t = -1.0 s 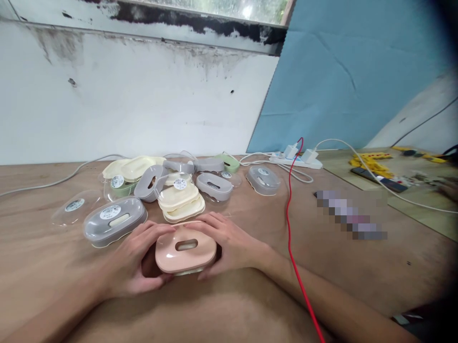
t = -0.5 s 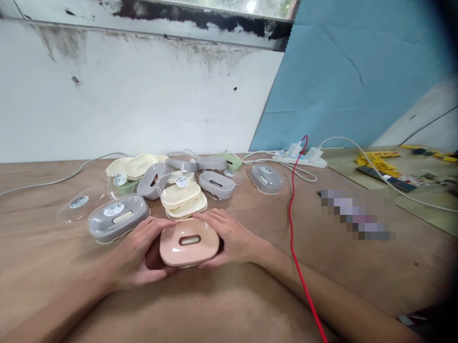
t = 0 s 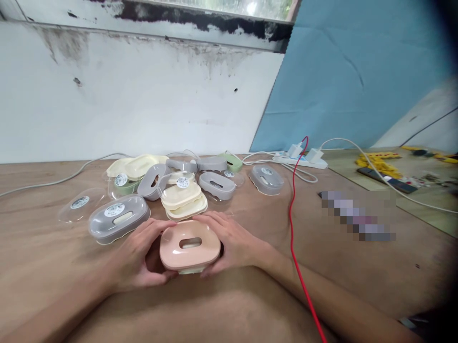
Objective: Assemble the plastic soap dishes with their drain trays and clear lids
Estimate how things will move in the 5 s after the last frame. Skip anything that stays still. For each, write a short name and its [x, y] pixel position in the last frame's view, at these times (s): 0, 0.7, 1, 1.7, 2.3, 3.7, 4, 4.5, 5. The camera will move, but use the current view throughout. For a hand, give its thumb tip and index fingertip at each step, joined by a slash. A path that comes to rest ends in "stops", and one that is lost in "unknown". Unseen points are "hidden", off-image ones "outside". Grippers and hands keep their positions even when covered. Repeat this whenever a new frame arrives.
left hand: [170, 267]/[178, 226] [173, 266]/[177, 223] [175, 261]/[176, 223] [174, 269]/[179, 220] [176, 274]/[180, 224] [175, 271]/[180, 225] [176, 261]/[178, 217] [161, 211]/[166, 198] [179, 194]/[179, 177]
right hand: [200, 278]/[190, 220] [198, 272]/[187, 219] [199, 273]/[185, 222] [201, 274]/[188, 221] [201, 281]/[188, 225] [196, 282]/[185, 221] [196, 267]/[188, 215] [198, 261]/[189, 218] [198, 266]/[189, 217]

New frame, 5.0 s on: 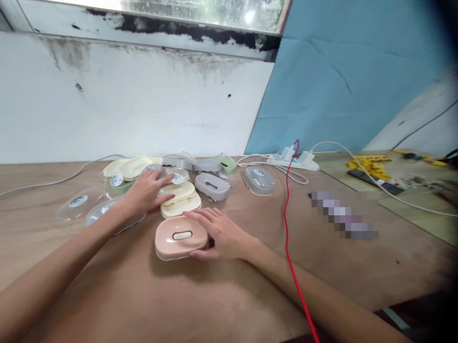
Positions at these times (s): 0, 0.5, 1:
clear plastic lid with round sticker: [172, 181] [179, 207] [181, 235]
left hand: [173, 193]/[174, 178] [165, 226]/[168, 202] [168, 251]/[181, 224]
right hand: [189, 260]/[182, 215] [194, 265]/[198, 218] [193, 260]/[188, 211]

